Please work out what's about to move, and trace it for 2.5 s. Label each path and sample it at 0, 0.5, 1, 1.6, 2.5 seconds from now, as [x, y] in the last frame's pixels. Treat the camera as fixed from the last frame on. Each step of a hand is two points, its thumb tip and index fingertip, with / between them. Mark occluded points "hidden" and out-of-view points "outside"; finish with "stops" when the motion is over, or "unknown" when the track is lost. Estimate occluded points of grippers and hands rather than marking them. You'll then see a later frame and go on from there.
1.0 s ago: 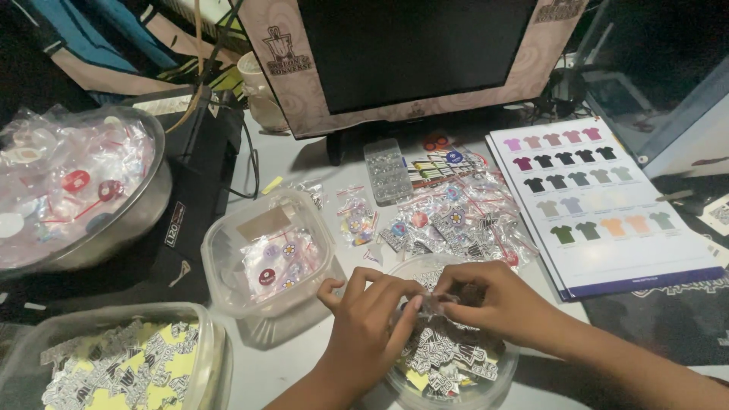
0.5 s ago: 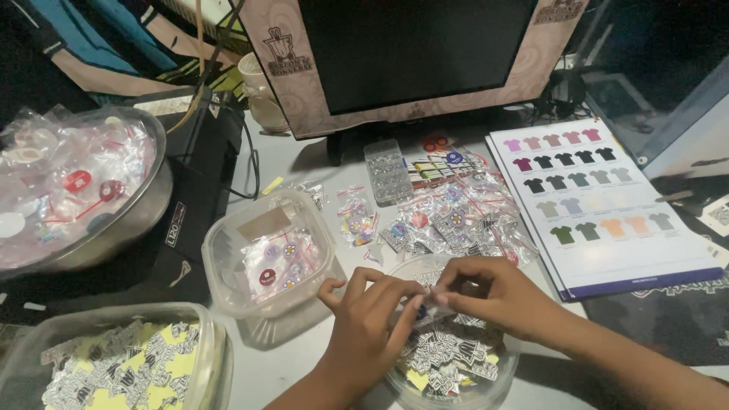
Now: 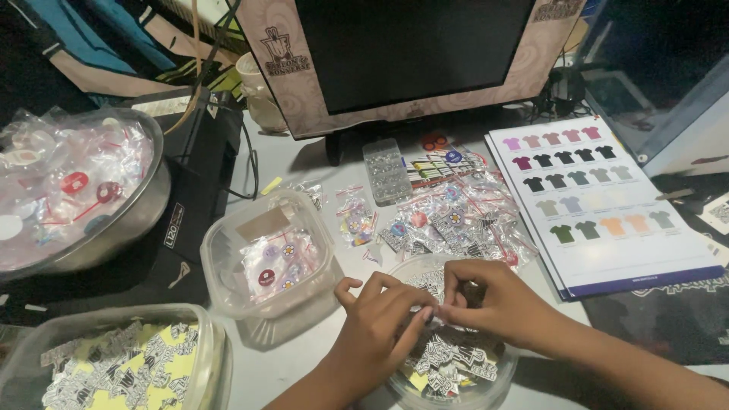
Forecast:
small clear zip bag with dark blue button: [428, 312] [427, 309] [424, 307] [427, 314] [407, 301]
left hand: [427, 309]/[430, 310] [424, 306]/[427, 304] [440, 323]/[428, 284] [446, 326]/[431, 288] [428, 311]/[413, 278]
right hand: [431, 312]/[453, 310] [436, 306]/[444, 311] [434, 304]/[435, 304] [441, 303]/[427, 286] [432, 311]/[438, 291]

